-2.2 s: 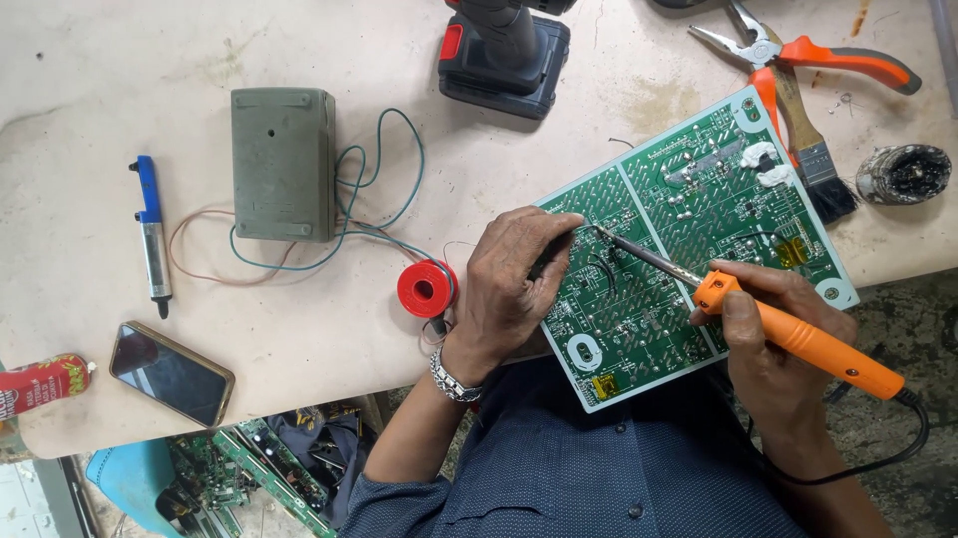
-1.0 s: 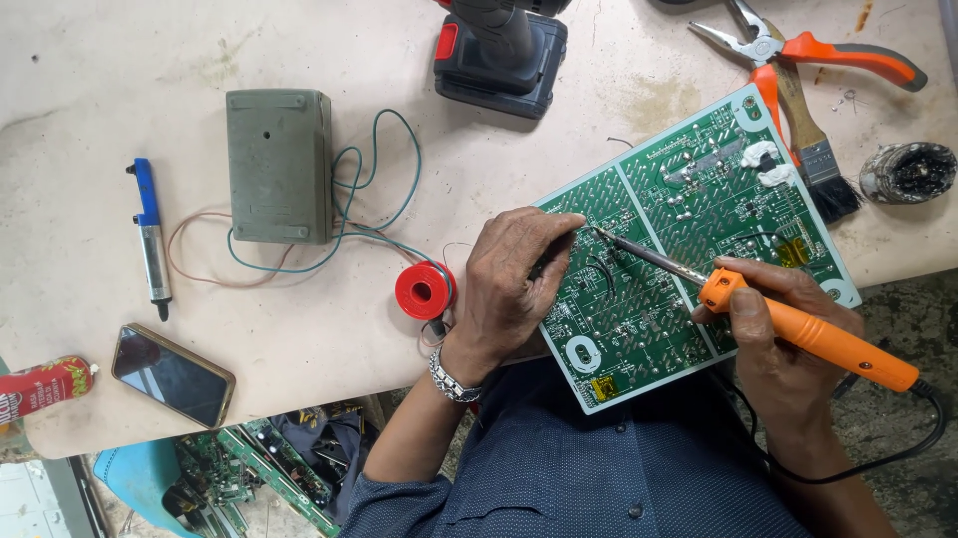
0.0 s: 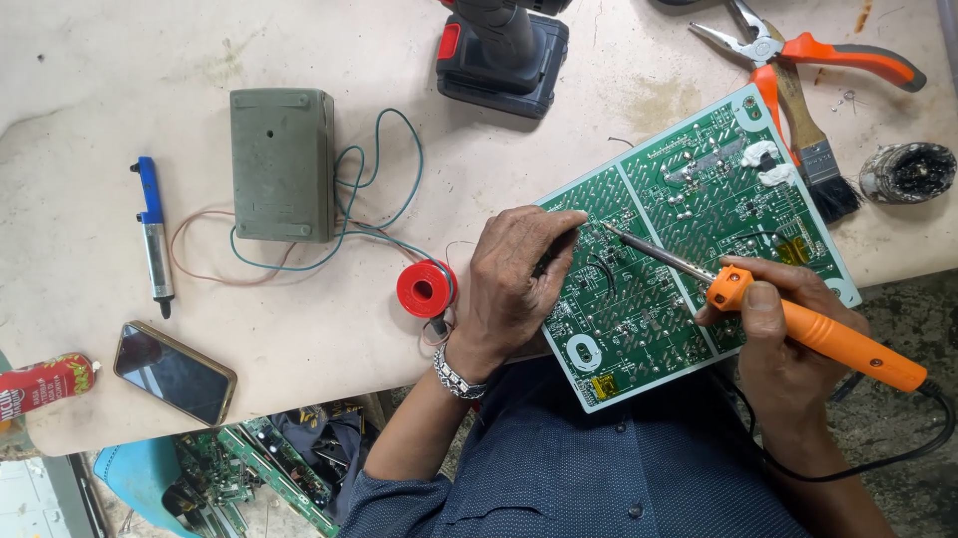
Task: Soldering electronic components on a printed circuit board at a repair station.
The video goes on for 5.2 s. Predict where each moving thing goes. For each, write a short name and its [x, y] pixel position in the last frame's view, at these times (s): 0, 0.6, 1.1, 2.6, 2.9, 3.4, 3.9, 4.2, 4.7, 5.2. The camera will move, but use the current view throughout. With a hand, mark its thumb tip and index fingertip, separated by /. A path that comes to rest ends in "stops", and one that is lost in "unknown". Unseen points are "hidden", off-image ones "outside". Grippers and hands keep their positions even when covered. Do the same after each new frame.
orange soldering iron: [766, 306] [756, 306] [758, 307] [749, 292] [747, 295] [748, 294] [748, 292] [746, 296] [743, 312] [728, 328]
thin solder wire: [585, 223] [587, 224] [589, 225] [575, 218] [561, 218] [550, 221] [551, 223] [543, 228] [546, 245] [550, 243]
left hand: [574, 238]/[579, 216] [576, 239]/[582, 217] [577, 241]/[582, 219] [568, 235]/[573, 212] [556, 231]/[558, 211] [540, 232]/[545, 213] [541, 234]/[546, 216] [536, 240]/[537, 220] [539, 263]/[536, 243] [552, 253]/[546, 230]
right hand: [752, 281]/[731, 264] [744, 279]/[723, 263] [745, 280]/[725, 267] [739, 265]/[717, 252] [739, 267]/[717, 253] [739, 267]/[715, 255] [737, 265]/[717, 255] [738, 266]/[718, 262] [733, 285]/[712, 273] [724, 304]/[698, 281]

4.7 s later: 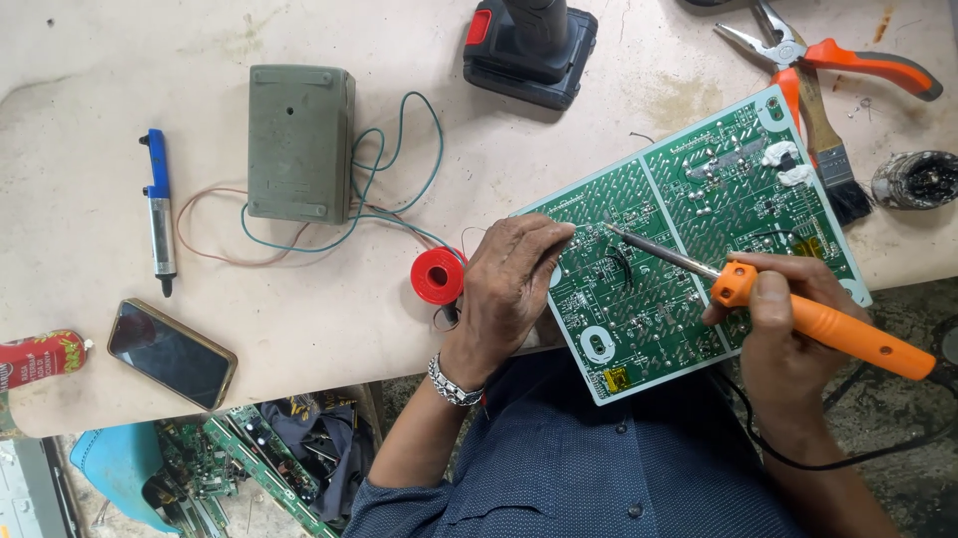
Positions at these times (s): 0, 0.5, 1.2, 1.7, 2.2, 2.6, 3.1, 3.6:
orange soldering iron: [769, 302] [755, 317] [746, 316] [741, 321] [741, 320] [741, 320] [753, 318] [775, 300]
right hand: [761, 275]/[738, 264] [753, 292]/[724, 271] [747, 288]/[717, 270] [740, 298]/[716, 279] [738, 295]/[716, 275] [739, 294]/[717, 274] [755, 297]/[731, 275] [768, 269]/[738, 263]

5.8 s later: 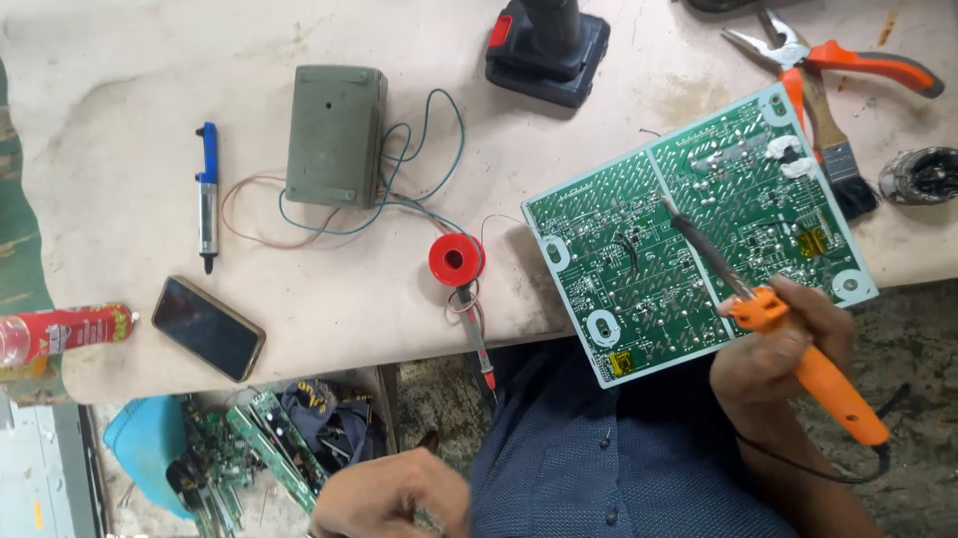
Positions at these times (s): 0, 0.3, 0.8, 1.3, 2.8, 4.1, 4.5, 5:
orange soldering iron: [775, 326] [780, 322] [849, 250] [763, 280] [755, 326] [728, 323] stops
green printed circuit board: [698, 236] [698, 236] [714, 210] [704, 213] [696, 213] stops
thin solder wire: [500, 218] [500, 218] [500, 218] hidden [569, 259] stops
left hand: [469, 520]/[477, 528] [597, 254]/[589, 237] [599, 239]/[597, 217] [570, 239]/[557, 207] [556, 271]/[561, 249] stops
right hand: [808, 336]/[798, 292] [800, 320]/[791, 279] [879, 241]/[864, 206] [780, 275]/[767, 243] [753, 305]/[737, 283] [724, 302]/[708, 288] stops

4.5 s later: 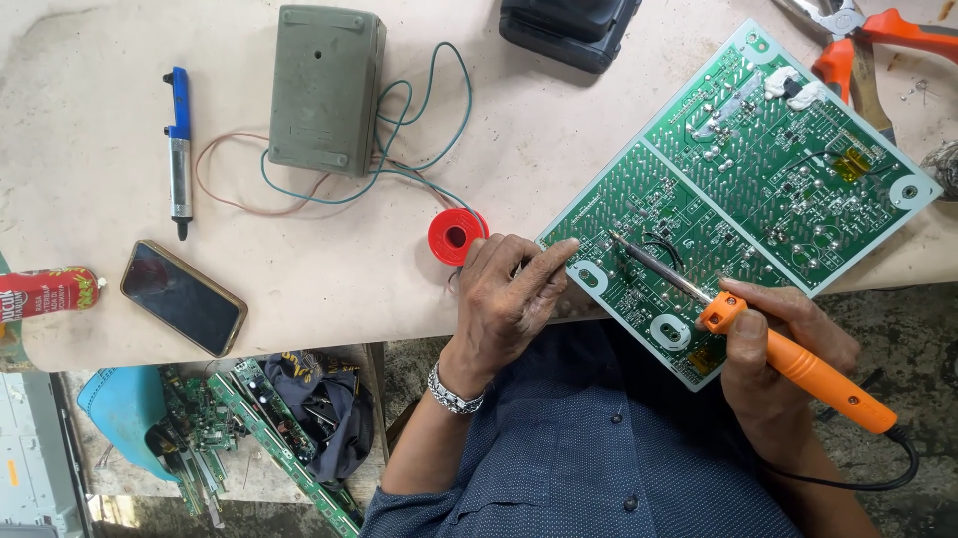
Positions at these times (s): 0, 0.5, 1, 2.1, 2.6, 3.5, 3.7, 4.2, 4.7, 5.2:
orange soldering iron: [753, 332] [754, 331] [752, 334] [760, 338] [756, 336] [777, 334] [770, 335] [766, 333] [782, 328] [773, 326]
thin solder wire: [579, 250] [584, 250] [586, 249] [593, 248] [595, 247] [597, 243] [596, 246] [599, 243] [604, 238] [605, 238]
left hand: [559, 258]/[573, 240] [565, 260]/[579, 243] [566, 257]/[581, 241] [575, 263]/[587, 242] [578, 262]/[590, 239] [582, 256]/[591, 237] [580, 259]/[590, 240] [583, 258]/[593, 238] [587, 250]/[598, 230] [588, 250]/[600, 228]
right hand: [750, 314]/[733, 290] [753, 312]/[734, 289] [750, 313]/[734, 291] [766, 318]/[744, 295] [759, 317]/[740, 294] [782, 311]/[757, 286] [772, 313]/[749, 292] [769, 312]/[746, 289] [781, 304]/[759, 285] [773, 302]/[748, 283]

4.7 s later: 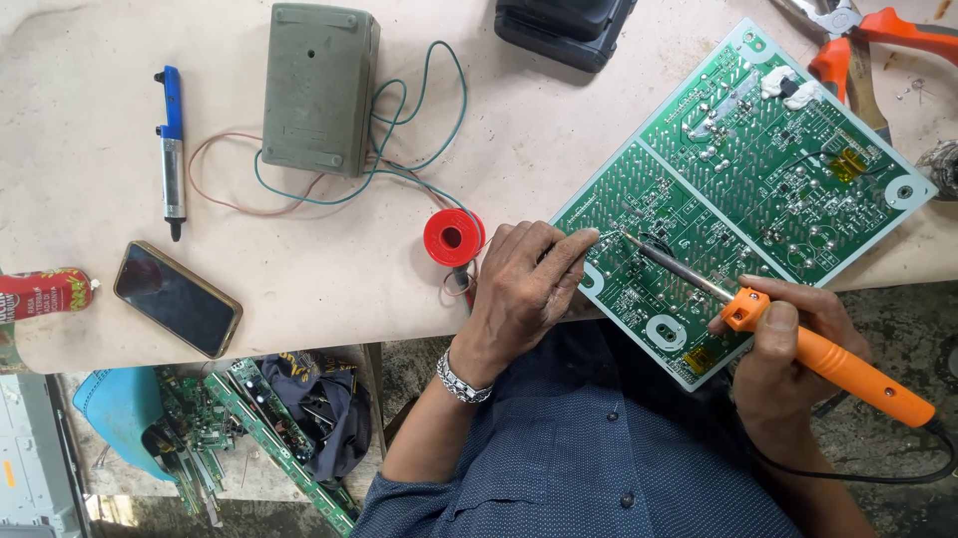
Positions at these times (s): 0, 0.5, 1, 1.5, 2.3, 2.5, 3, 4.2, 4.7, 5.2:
left hand: [582, 251]/[593, 231] [583, 251]/[595, 229] [587, 255]/[598, 229] [592, 257]/[603, 230] [589, 249]/[594, 232] [593, 250]/[601, 231] [597, 249]/[602, 229] [601, 241]/[603, 224] [602, 243]/[605, 225] [609, 244]/[614, 225]

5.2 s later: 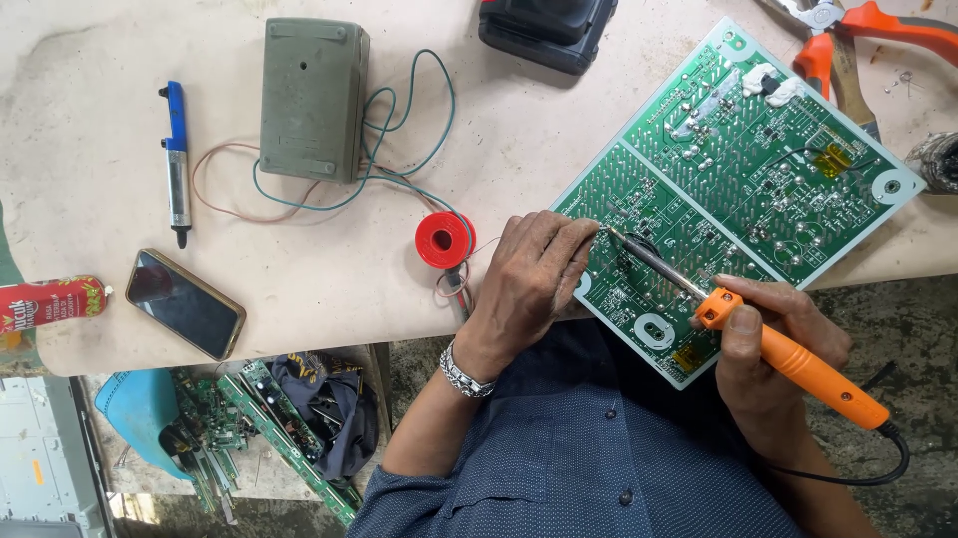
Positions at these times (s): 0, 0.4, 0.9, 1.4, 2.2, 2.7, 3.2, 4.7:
orange soldering iron: [748, 327] [746, 328] [745, 327] [742, 328] [742, 330] [742, 330] [754, 328] [821, 407]
green printed circuit board: [714, 205] [714, 205] [714, 205] [714, 205] [714, 205] [714, 205] [714, 205] [665, 241]
left hand: [593, 243]/[596, 224] [596, 242]/[600, 224] [580, 242]/[590, 215] [585, 242]/[596, 215] [588, 242]/[600, 215] [583, 240]/[593, 217] [571, 241]/[584, 220] [524, 135]/[530, 122]
right hand: [747, 308]/[730, 284] [743, 308]/[728, 288] [745, 311]/[730, 282] [740, 311]/[728, 284] [738, 314]/[729, 287] [741, 314]/[731, 285] [755, 308]/[743, 283] [824, 389]/[777, 371]

